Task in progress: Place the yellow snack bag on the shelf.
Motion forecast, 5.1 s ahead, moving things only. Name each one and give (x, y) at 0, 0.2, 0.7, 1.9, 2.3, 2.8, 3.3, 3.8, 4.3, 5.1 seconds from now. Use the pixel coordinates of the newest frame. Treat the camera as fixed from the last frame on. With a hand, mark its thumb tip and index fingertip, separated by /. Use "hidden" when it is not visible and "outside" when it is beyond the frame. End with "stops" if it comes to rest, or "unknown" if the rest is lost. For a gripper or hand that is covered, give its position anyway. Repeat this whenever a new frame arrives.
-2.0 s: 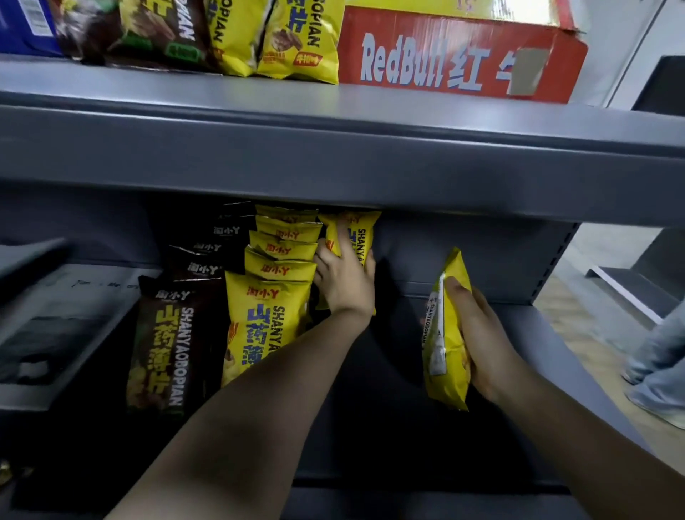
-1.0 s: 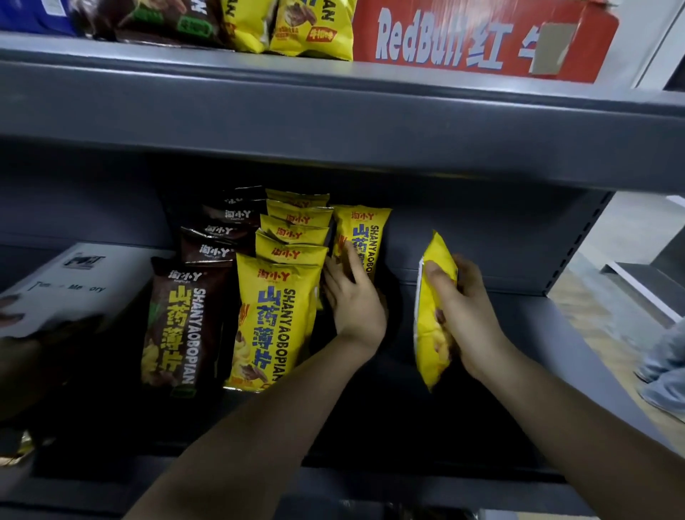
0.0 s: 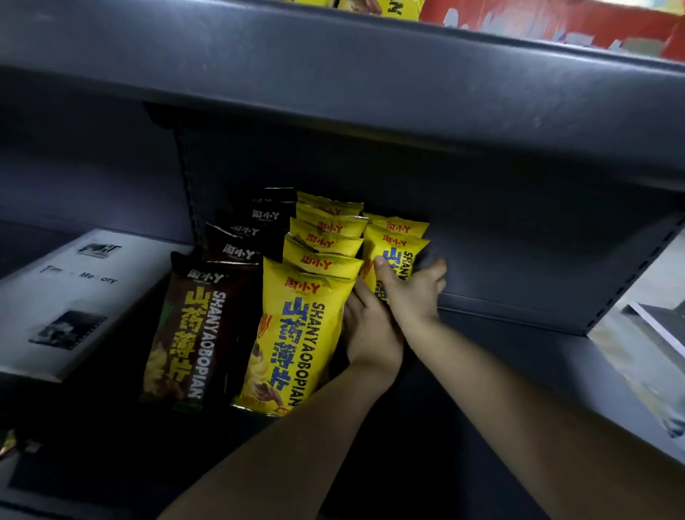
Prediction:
yellow snack bag: (392, 268) (390, 267) (390, 267) (412, 313) stops
left hand: (391, 307)/(351, 274) (394, 305)/(349, 266) (407, 328)/(347, 277) outside outside unknown
right hand: (375, 260)/(422, 258) (364, 265)/(391, 269) (373, 267)/(411, 271) outside outside outside outside outside outside outside

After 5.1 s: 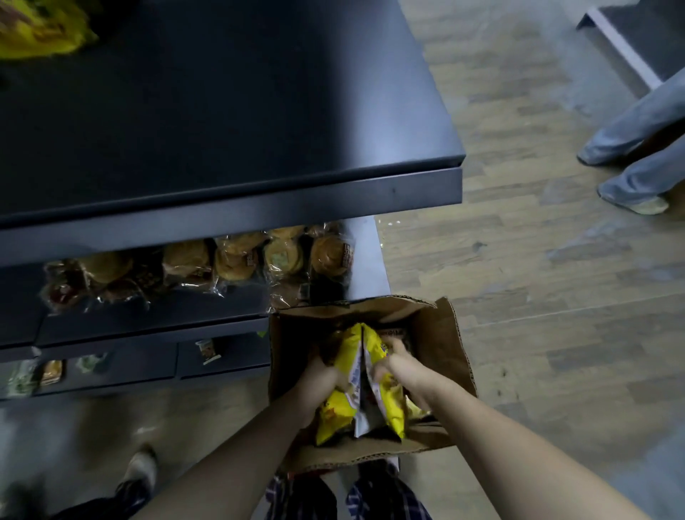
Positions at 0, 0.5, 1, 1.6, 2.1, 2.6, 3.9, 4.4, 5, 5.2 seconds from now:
yellow snack bag: (341, 386) (331, 371) (199, 356) outside outside outside outside outside stops
yellow snack bag: (383, 381) (380, 372) (287, 335) outside outside outside outside outside outside outside
left hand: (354, 384)/(336, 346) (352, 309)/(354, 303) (85, 213)/(162, 112) unknown
right hand: (372, 380)/(379, 340) (369, 298)/(343, 327) (247, 164)/(219, 120) outside outside outside outside outside outside outside

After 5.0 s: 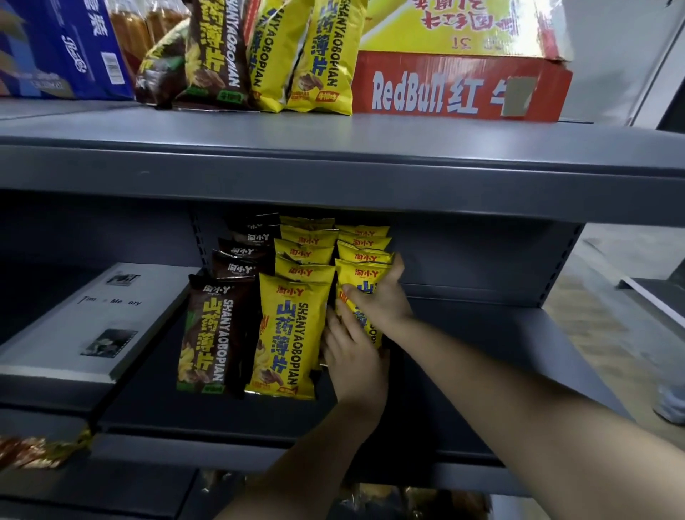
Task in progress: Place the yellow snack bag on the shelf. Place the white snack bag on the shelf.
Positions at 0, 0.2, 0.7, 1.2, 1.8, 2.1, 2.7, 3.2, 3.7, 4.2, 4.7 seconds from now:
left hand: (395, 362)/(339, 308) (398, 378)/(344, 318) (396, 375)/(341, 324) (383, 370)/(367, 342) outside outside outside outside outside outside outside
right hand: (343, 285)/(393, 252) (338, 298)/(386, 253) (338, 307)/(370, 291) (390, 315)/(409, 302) outside outside outside outside outside outside outside/(661, 513)

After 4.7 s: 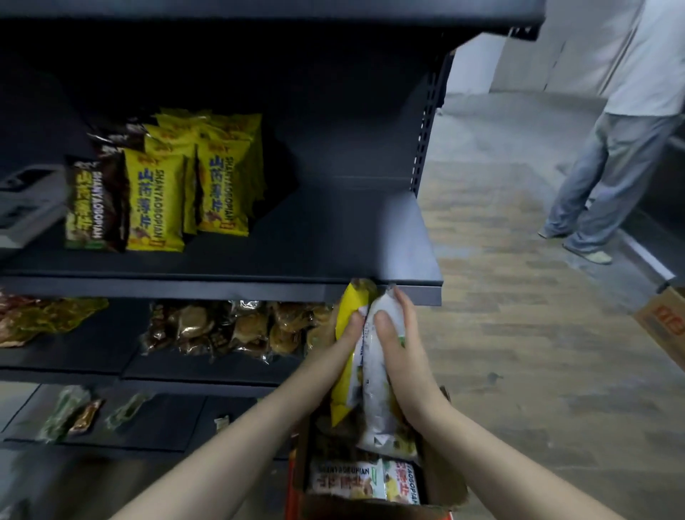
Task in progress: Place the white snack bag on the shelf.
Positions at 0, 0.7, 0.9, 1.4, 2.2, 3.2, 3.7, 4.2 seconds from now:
yellow snack bag: (349, 352) (251, 214) (220, 199) (215, 197) (215, 198) (220, 200) (217, 207) (217, 207)
white snack bag: (385, 370) (290, 222) (280, 199) (278, 185) (275, 189) (290, 200) (290, 171) (283, 156)
left hand: (365, 310)/(371, 301) (264, 165)/(246, 134) (218, 147)/(202, 133) (239, 176)/(200, 163) (240, 179)/(193, 165) (229, 221)/(199, 206) (275, 216)/(274, 203) (284, 217)/(278, 189)
right hand: (374, 308)/(386, 286) (285, 161)/(288, 149) (285, 141)/(291, 140) (279, 133)/(286, 140) (273, 140)/(276, 145) (278, 154)/(311, 147) (266, 137)/(314, 126) (261, 128)/(304, 126)

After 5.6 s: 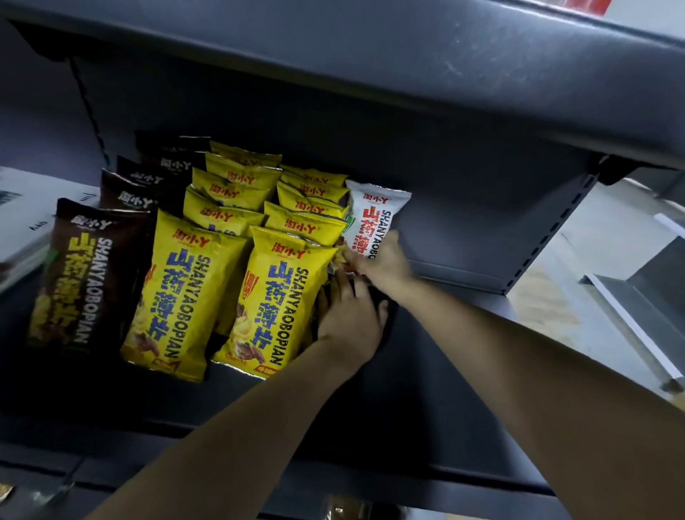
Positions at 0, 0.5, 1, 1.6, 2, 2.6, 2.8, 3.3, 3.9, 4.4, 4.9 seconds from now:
left hand: (382, 299)/(354, 269) (372, 307)/(373, 278) (417, 404)/(425, 388) outside outside outside outside outside outside outside outside
right hand: (346, 250)/(375, 243) (364, 267)/(385, 259) (431, 349)/(426, 344) outside outside outside outside outside outside outside outside

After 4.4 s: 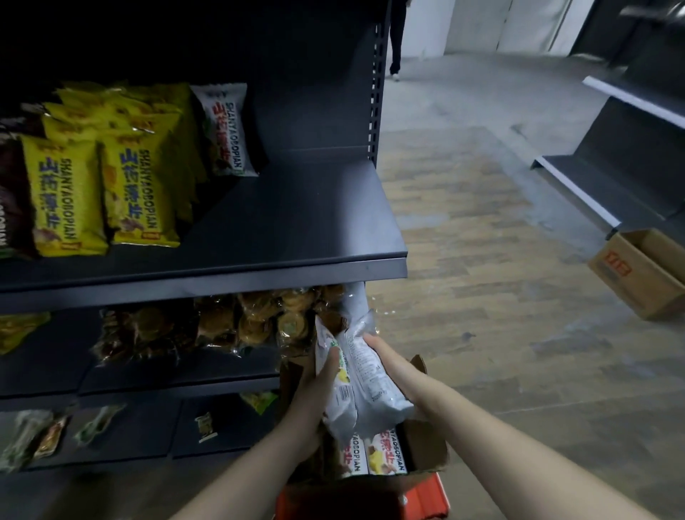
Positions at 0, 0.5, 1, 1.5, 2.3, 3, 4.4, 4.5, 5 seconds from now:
white snack bag: (335, 381) (281, 335) (231, 191) (238, 153) (227, 137) (220, 140) (207, 102) stops
white snack bag: (375, 377) (318, 333) (296, 191) (290, 156) (303, 170) (268, 165) (229, 159) stops
left hand: (345, 343)/(343, 341) (286, 305)/(280, 264) (236, 157)/(212, 99) (246, 130)/(195, 89) (243, 143)/(208, 114) (234, 188)/(214, 164) (254, 190)/(187, 164) (258, 196)/(189, 171) (255, 234)/(224, 205)
right hand: (360, 332)/(344, 353) (290, 306)/(309, 262) (252, 146)/(276, 120) (254, 115)/(285, 91) (280, 128)/(311, 116) (235, 120)/(276, 97) (192, 137)/(232, 88) (206, 162)/(234, 95) (206, 166)/(236, 100)

